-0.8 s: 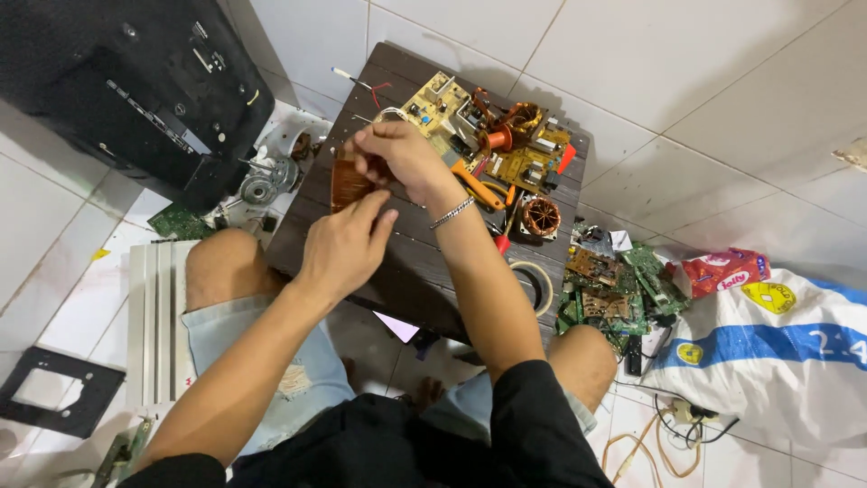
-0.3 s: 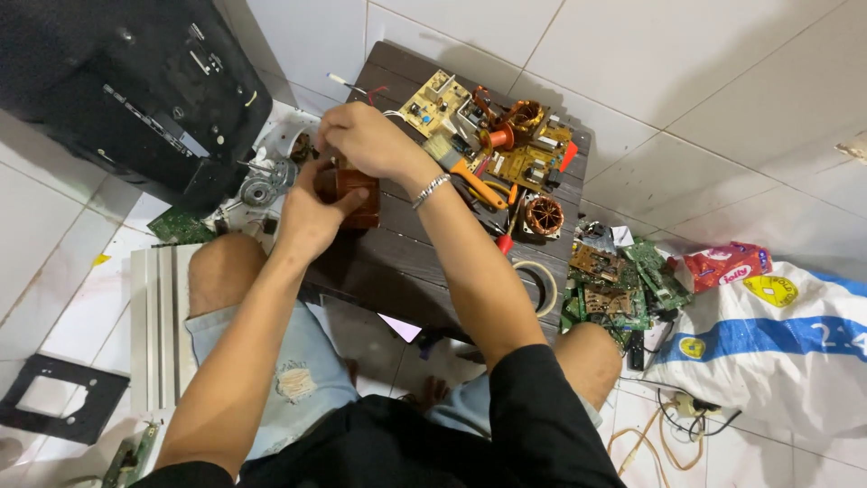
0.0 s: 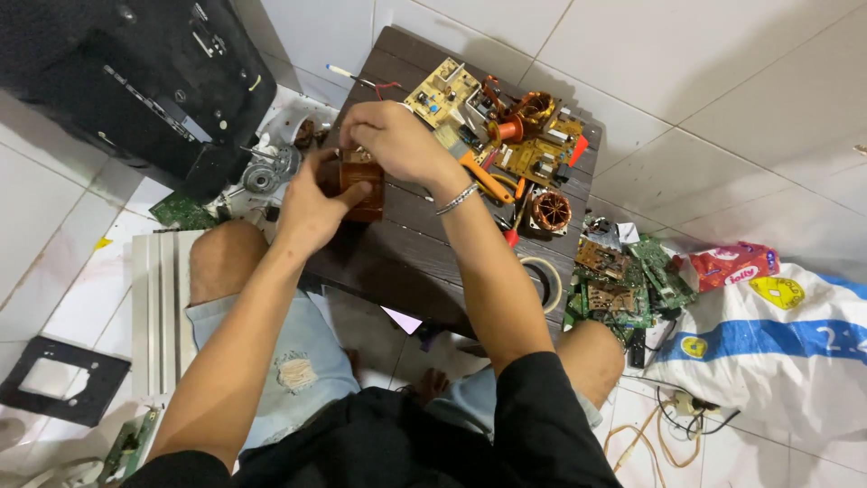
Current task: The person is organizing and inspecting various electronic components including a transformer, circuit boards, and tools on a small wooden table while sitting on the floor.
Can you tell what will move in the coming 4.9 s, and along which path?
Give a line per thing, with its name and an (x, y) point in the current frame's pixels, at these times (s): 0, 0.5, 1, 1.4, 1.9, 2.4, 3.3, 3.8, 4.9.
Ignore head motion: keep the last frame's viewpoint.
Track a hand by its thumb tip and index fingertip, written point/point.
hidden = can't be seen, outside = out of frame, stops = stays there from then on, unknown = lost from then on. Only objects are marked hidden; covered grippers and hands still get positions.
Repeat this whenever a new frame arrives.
left hand: (371, 189)/(334, 159) (369, 190)/(332, 155) (360, 202)/(333, 155) (371, 197)/(334, 160) (375, 200)/(336, 166) (342, 145)/(333, 155) (343, 172)/(341, 166) (342, 164)/(347, 170) (321, 157)/(321, 145)
right hand: (358, 136)/(339, 147) (367, 134)/(352, 137) (328, 113)/(320, 122) (398, 147)/(386, 152) (401, 171)/(400, 173) (384, 178)/(385, 185) (376, 179)/(375, 187) (384, 177)/(383, 186) (357, 186)/(382, 173)

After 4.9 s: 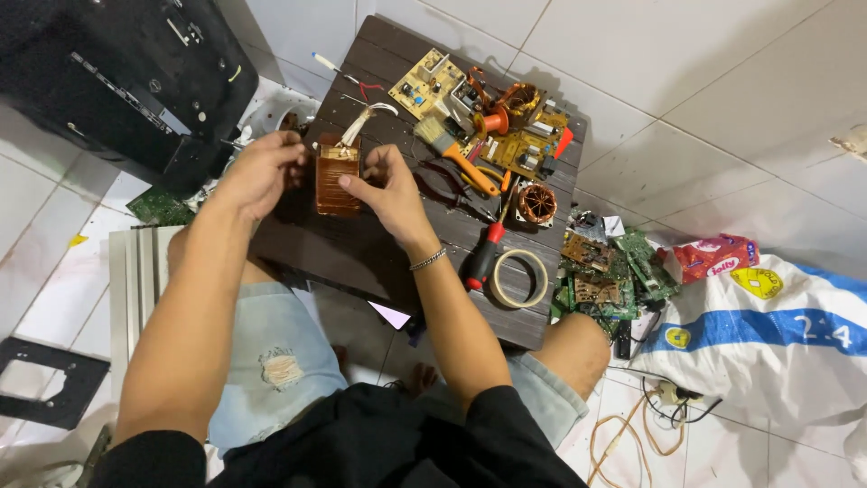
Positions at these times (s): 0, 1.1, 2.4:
left hand: (301, 150)/(301, 138) (337, 121)/(354, 114) (335, 152)/(318, 131)
right hand: (337, 180)/(364, 167) (368, 154)/(354, 145) (377, 165)/(367, 176)

